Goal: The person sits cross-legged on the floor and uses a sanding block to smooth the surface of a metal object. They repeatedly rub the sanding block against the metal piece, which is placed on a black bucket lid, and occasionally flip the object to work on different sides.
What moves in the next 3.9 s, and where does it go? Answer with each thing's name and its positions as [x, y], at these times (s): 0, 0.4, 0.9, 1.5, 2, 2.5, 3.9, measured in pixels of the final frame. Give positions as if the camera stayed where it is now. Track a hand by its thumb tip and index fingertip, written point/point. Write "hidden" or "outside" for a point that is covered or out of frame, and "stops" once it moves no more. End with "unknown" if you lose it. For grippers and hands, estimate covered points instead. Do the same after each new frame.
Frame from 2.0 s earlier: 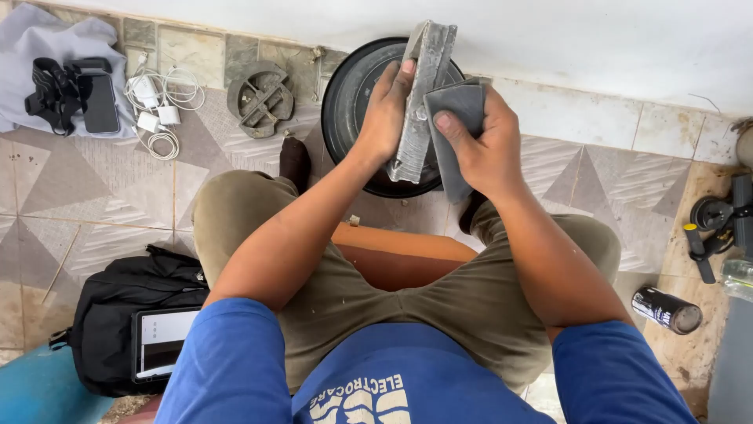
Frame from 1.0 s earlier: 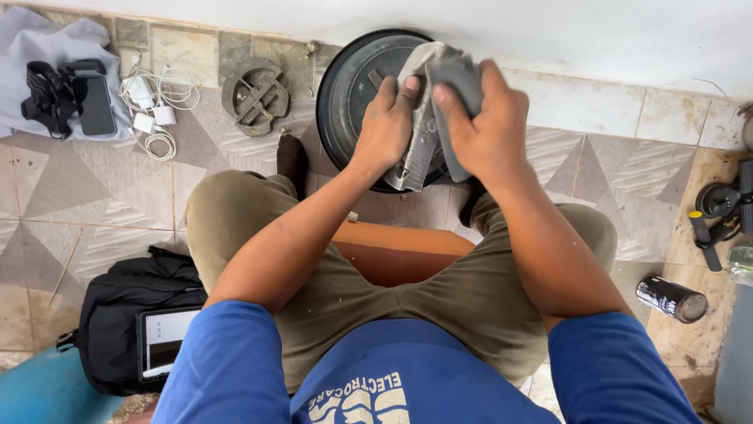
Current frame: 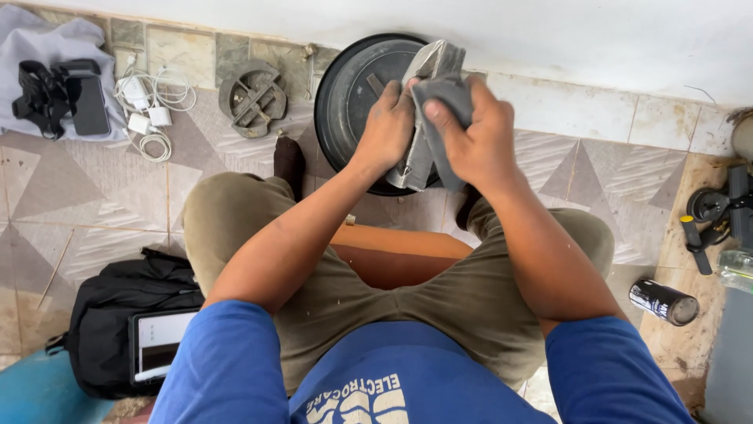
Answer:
semicircular cast metal piece: [420, 115] [399, 89] [422, 118] [424, 107] [434, 115] [403, 77] [398, 86]
folded gray sandpaper: [444, 122] [499, 122] [464, 127] [511, 102] [486, 97] [447, 165] [455, 160]
left hand: [410, 75]/[410, 110] [385, 46]/[408, 59] [418, 77]/[408, 83] [414, 80]/[381, 50] [419, 77]/[423, 67] [370, 51]/[391, 65] [362, 57]/[404, 62]
right hand: [428, 105]/[438, 84] [482, 110]/[489, 93] [433, 105]/[461, 113] [501, 77]/[516, 78] [481, 58]/[483, 48] [436, 152]/[429, 137] [435, 138]/[422, 130]

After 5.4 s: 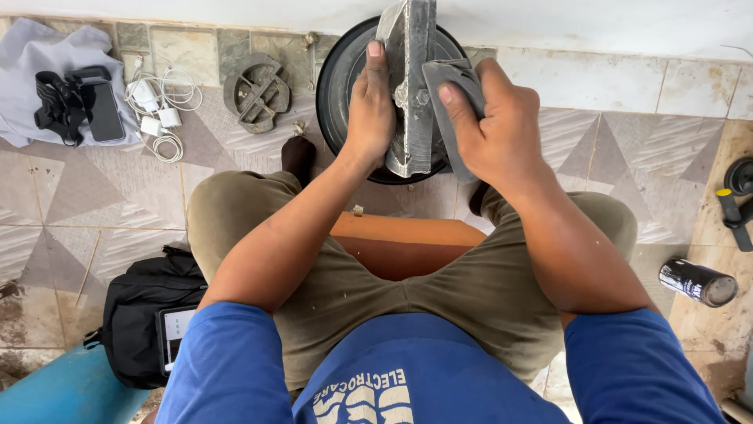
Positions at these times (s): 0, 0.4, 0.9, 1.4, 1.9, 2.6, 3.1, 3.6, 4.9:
semicircular cast metal piece: [412, 90] [414, 94] [421, 103] [419, 101] [427, 112] [395, 119] [391, 110] [401, 111] [406, 112]
folded gray sandpaper: [454, 112] [458, 107] [464, 91] [460, 109] [471, 85] [534, 130] [524, 105] [515, 128] [489, 173]
left hand: [376, 47]/[417, 50] [377, 47]/[408, 59] [387, 63]/[410, 64] [382, 59]/[406, 70] [404, 70]/[395, 68] [402, 88]/[386, 78] [382, 155]/[348, 103] [370, 136]/[374, 99] [350, 91]/[411, 83]
right hand: [447, 90]/[472, 95] [451, 81]/[474, 92] [458, 60]/[474, 66] [454, 85]/[470, 91] [470, 49]/[476, 48] [534, 101]/[536, 93] [529, 93]/[547, 92] [513, 101]/[535, 90] [494, 154]/[525, 120]

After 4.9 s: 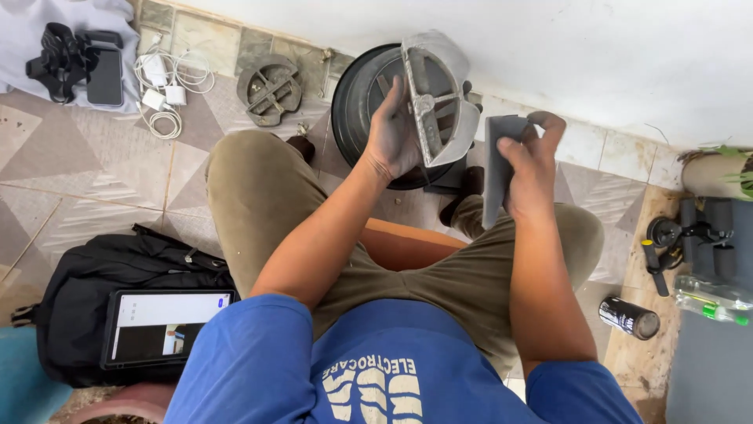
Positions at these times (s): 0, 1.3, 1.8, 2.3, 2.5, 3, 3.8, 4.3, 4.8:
semicircular cast metal piece: [440, 101] [428, 94] [430, 101] [435, 101] [428, 97] [422, 92] [422, 92] [418, 95] [431, 111]
folded gray sandpaper: [499, 163] [440, 171] [448, 194] [447, 187] [450, 194] [432, 174] [501, 174] [464, 196] [456, 188]
left hand: [398, 75]/[448, 79] [399, 81]/[449, 91] [404, 78]/[430, 114] [407, 83]/[441, 112] [403, 76]/[442, 95] [394, 74]/[439, 88] [388, 64]/[444, 73] [374, 65]/[450, 74] [394, 80]/[440, 86]
right hand: [507, 144]/[532, 123] [432, 134]/[439, 137] [429, 155]/[443, 161] [431, 135]/[442, 146] [429, 156]/[442, 165] [426, 124]/[437, 140] [514, 137]/[522, 142] [468, 191]/[471, 161] [455, 165]/[472, 147]

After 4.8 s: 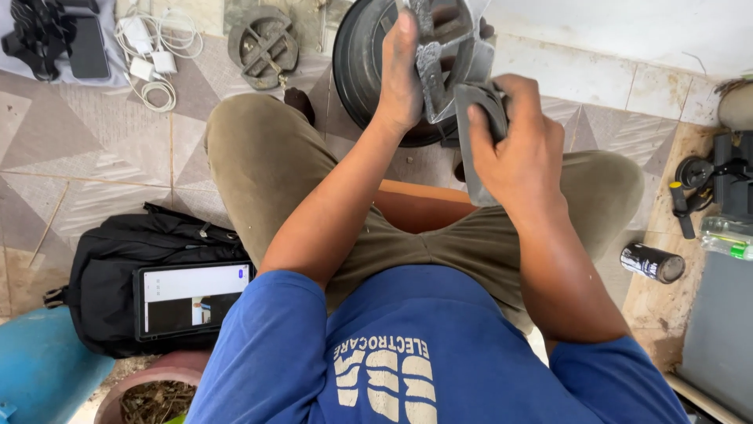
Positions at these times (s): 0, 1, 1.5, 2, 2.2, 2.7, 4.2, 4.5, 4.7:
semicircular cast metal piece: [447, 49] [434, 32] outside outside outside outside [486, 39] [486, 50] [491, 46]
folded gray sandpaper: [478, 139] [460, 137] [495, 75] [492, 76] [498, 77] [597, 11] [531, 52] [531, 58] [530, 34]
left hand: [403, 13]/[457, 18] [406, 2]/outside outside outside outside outside outside outside/[526, 7] outside/[519, 19]
right hand: [476, 113]/[494, 89] [455, 89]/[454, 72] [477, 24]/outside [464, 37]/[466, 22] [469, 36]/[469, 32] outside [510, 14]/[517, 17] [508, 20]/[512, 24] outside

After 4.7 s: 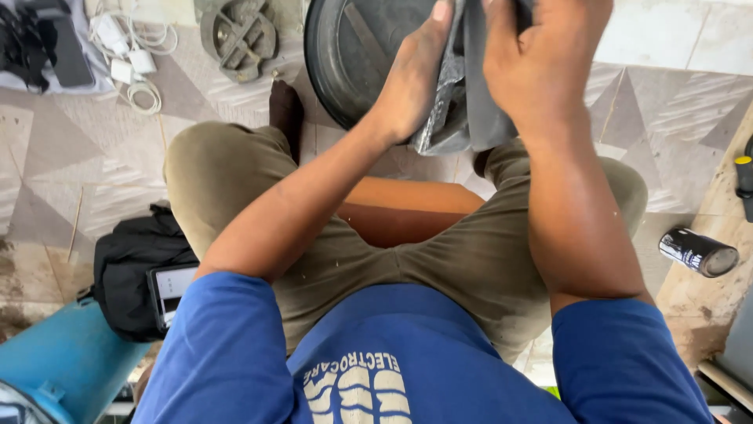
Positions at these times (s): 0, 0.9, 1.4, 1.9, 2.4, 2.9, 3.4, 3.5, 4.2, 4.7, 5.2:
semicircular cast metal piece: [445, 80] [339, 6] outside [331, 25] outside [400, 42] [424, 49] [424, 38] [424, 39] [431, 55] [424, 48]
folded gray sandpaper: [485, 73] [449, 59] [437, 54] stops
flat metal hand file: [366, 35] [382, 107] [386, 128] [382, 137] [388, 163] [407, 131] [397, 112] [399, 103] [414, 104] stops
left hand: [438, 9]/[483, 39] outside outside [276, 11]/outside [392, 37]/outside [408, 3]/[399, 25] [420, 35]/[405, 40] [410, 42]/[403, 30] [416, 54]/[401, 50] [422, 63]/[411, 52] [415, 56]/[404, 28]
right hand: [485, 4]/[493, 10] [396, 74]/[405, 46] [394, 122]/[383, 99] [409, 153]/[410, 99] [387, 124]/[372, 113] [410, 137]/[399, 106] [399, 124]/[393, 91] [401, 121]/[396, 87] [436, 139]/[415, 96] [428, 131]/[415, 87] [422, 134]/[410, 89]

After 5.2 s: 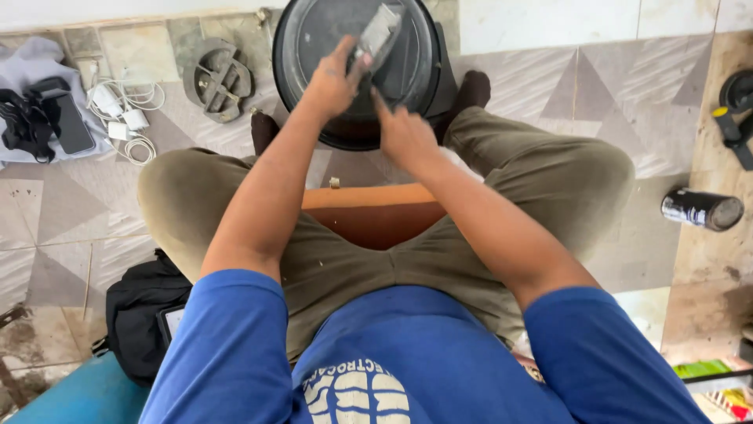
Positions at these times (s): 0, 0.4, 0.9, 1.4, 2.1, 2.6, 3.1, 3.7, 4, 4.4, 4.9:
semicircular cast metal piece: [374, 45] [368, 39] [365, 42] [357, 29] [352, 43] [338, 52] [341, 53] [337, 43] [341, 41] [346, 60] [348, 48]
flat metal hand file: [375, 94] [364, 97] [366, 93] [361, 100] [354, 103] [345, 66] [349, 86] [353, 86] [354, 84] [362, 96] [352, 81]
left hand: [366, 52]/[355, 31] [365, 57]/[353, 37] [363, 59]/[360, 48] [356, 49]/[337, 28] [370, 2]/outside outside outside outside outside outside outside
right hand: [389, 125]/[370, 85] [377, 141]/[363, 97] [378, 127]/[361, 90] [375, 130]/[359, 94] [372, 137]/[352, 99] [365, 112]/[342, 69] [376, 113]/[348, 85] [389, 120]/[351, 83] [390, 123]/[351, 88] [389, 108]/[357, 72] [372, 108]/[352, 78]

